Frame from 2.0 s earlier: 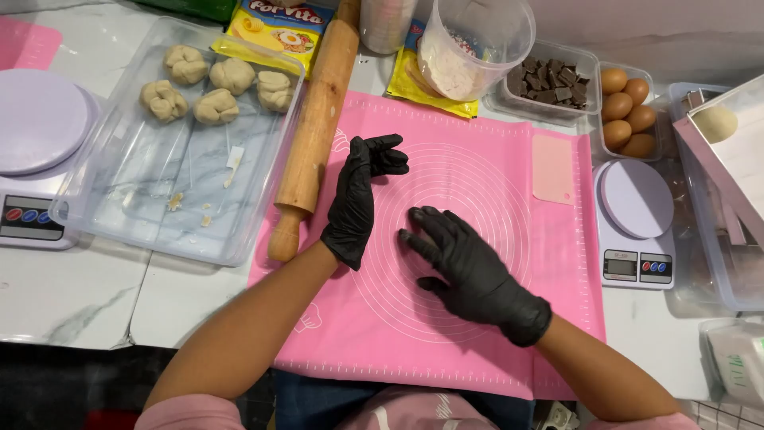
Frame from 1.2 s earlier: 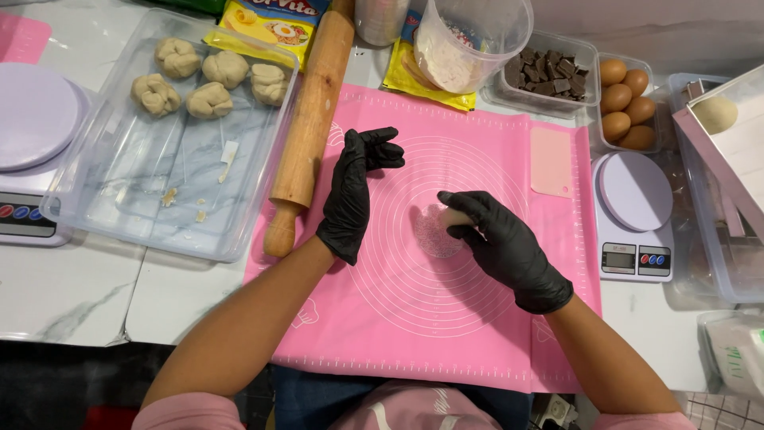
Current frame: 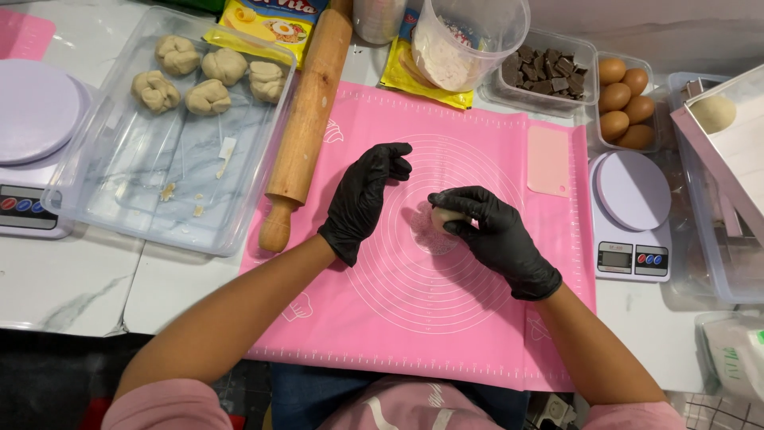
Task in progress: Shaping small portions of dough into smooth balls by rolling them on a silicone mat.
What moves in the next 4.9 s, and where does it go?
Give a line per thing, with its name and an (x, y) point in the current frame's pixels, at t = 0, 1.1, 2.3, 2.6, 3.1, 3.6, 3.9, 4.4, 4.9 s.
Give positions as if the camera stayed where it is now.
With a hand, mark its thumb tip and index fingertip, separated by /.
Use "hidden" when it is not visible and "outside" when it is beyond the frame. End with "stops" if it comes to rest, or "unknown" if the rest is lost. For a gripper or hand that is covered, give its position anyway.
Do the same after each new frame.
small dough ball: (449, 219) (459, 222) (452, 231) (452, 222) (450, 213) (451, 222) (449, 226) (450, 226) (433, 229)
left hand: (383, 155)/(407, 146) (394, 169)/(414, 159) (389, 167)/(413, 153) (387, 165)/(410, 151) (390, 165)/(411, 152) (391, 164)/(411, 152) (416, 183)/(426, 162) (458, 254)/(460, 217) (451, 224)/(442, 217)
right hand: (444, 226)/(437, 201) (468, 217)/(458, 184) (435, 248)/(440, 216) (445, 229)/(438, 207) (438, 236)/(445, 186) (446, 259)/(442, 188) (437, 265)/(433, 194) (434, 248)/(452, 198) (427, 219)/(409, 200)

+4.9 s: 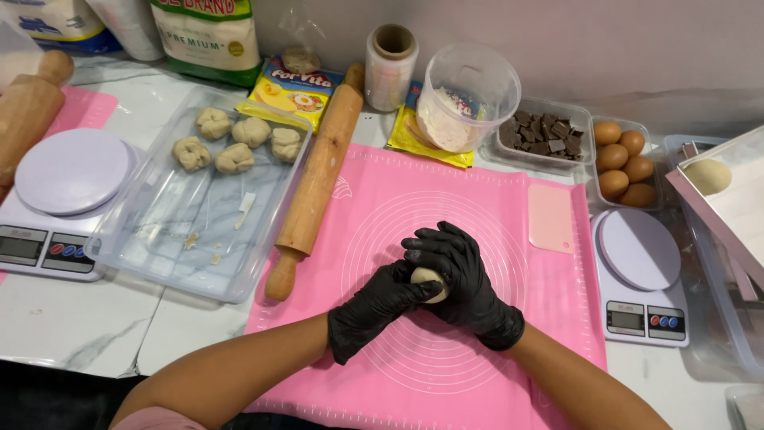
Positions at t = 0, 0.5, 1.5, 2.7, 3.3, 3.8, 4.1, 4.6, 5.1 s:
small dough ball: (429, 284) (430, 292) (437, 283) (438, 290) (438, 288) (439, 289) (439, 288) (435, 282) (438, 296)
left hand: (447, 280)/(440, 272) (444, 306)/(449, 279) (437, 285)/(440, 269) (443, 304)/(441, 268) (445, 314)/(448, 283) (438, 310)/(442, 275) (435, 294)/(431, 279) (430, 299)/(434, 272) (425, 297)/(429, 283)
right hand: (418, 277)/(403, 257) (423, 296)/(402, 266) (411, 313)/(411, 253) (419, 294)/(418, 258) (413, 292)/(415, 250) (410, 287)/(415, 262) (414, 286)/(419, 257) (414, 286)/(410, 238) (397, 316)/(407, 270)

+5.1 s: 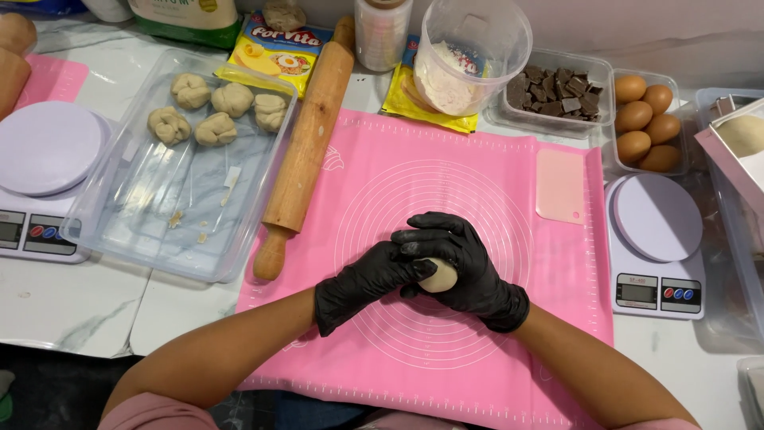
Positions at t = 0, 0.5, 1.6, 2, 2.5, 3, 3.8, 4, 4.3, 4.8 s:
left hand: (423, 273)/(428, 259) (445, 274)/(449, 252) (445, 300)/(452, 266) (443, 286)/(451, 260) (437, 285)/(442, 271) (443, 285)/(448, 267) (441, 288)/(444, 256) (436, 272)/(438, 243) (437, 273)/(438, 219) (432, 280)/(440, 246)
right hand: (392, 295)/(402, 247) (405, 265)/(398, 236) (415, 282)/(413, 239) (408, 285)/(408, 244) (404, 286)/(401, 252) (428, 273)/(421, 251) (418, 273)/(420, 244) (416, 271)/(422, 239) (409, 269)/(419, 235) (413, 275)/(414, 255)

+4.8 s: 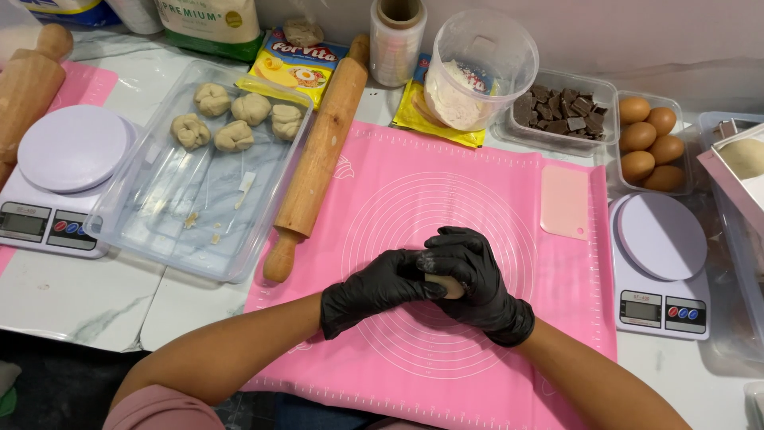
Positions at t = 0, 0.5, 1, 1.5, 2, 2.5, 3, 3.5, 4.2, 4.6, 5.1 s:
small dough ball: (444, 284) (456, 268) (445, 251) (439, 258) (434, 265) (429, 270) (432, 256) (424, 260) (422, 271) (424, 270) (430, 260)
left hand: (436, 289)/(445, 256) (430, 277)/(422, 200) (377, 207)/(384, 172) (348, 196)/(368, 173) (344, 191)/(365, 165) (349, 189)/(376, 168) (427, 244)/(427, 208) (437, 273)/(434, 230) (433, 290)/(432, 270) (438, 277)/(439, 262) (380, 214)/(386, 183)
right hand: (418, 282)/(420, 262) (418, 282)/(433, 244) (468, 228)/(453, 177) (374, 345)/(376, 238) (383, 301)/(398, 213) (427, 303)/(412, 241) (413, 283)/(429, 225) (396, 259)/(400, 223) (406, 265)/(401, 240) (404, 274)/(399, 243) (413, 294)/(412, 213)

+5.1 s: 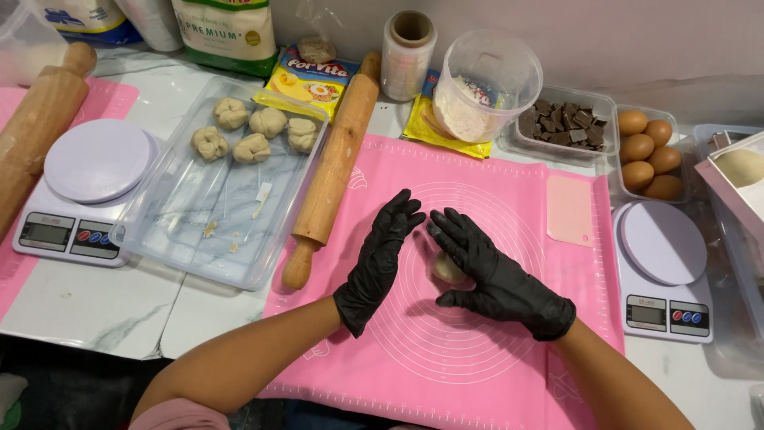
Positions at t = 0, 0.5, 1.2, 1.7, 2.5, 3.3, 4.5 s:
small dough ball: (449, 266) (453, 264) (450, 288) hidden hidden (449, 275) hidden
left hand: (398, 222)/(403, 192) (385, 217)/(398, 191) (388, 221)/(403, 196) (387, 220)/(401, 193) (380, 215)/(397, 190) (378, 218)/(397, 193) (370, 209)/(383, 185)
right hand: (433, 299)/(431, 221) (445, 285)/(425, 252) (438, 317)/(427, 270) (409, 308)/(401, 272) (398, 331)/(395, 251) (437, 310)/(432, 255) (388, 360)/(397, 251)

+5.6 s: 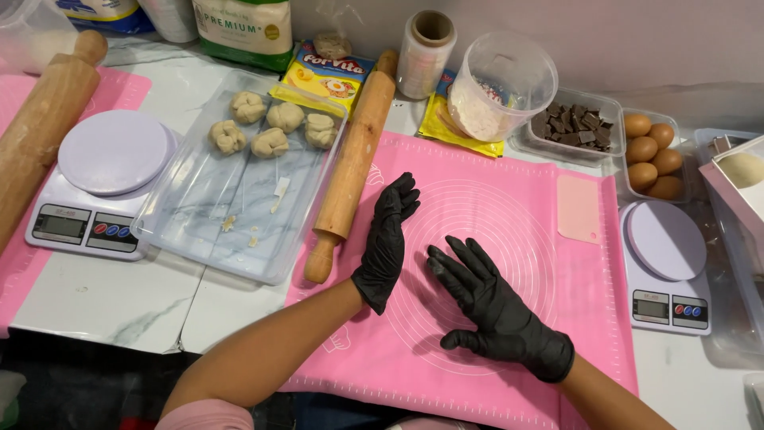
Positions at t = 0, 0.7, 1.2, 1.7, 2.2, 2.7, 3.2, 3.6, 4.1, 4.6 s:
small dough ball: hidden (465, 265) (471, 269) (477, 272) (482, 276) (475, 268) (478, 260) (467, 269) (473, 265) (478, 260)
right hand: (442, 341)/(432, 261) (448, 279)/(442, 228) (411, 321)/(422, 227) (415, 343)/(423, 244) (480, 309)/(458, 250) (466, 312)/(463, 239) (464, 286)/(468, 236) (454, 272)/(458, 252) (436, 307)/(429, 224) (475, 280)/(459, 238)

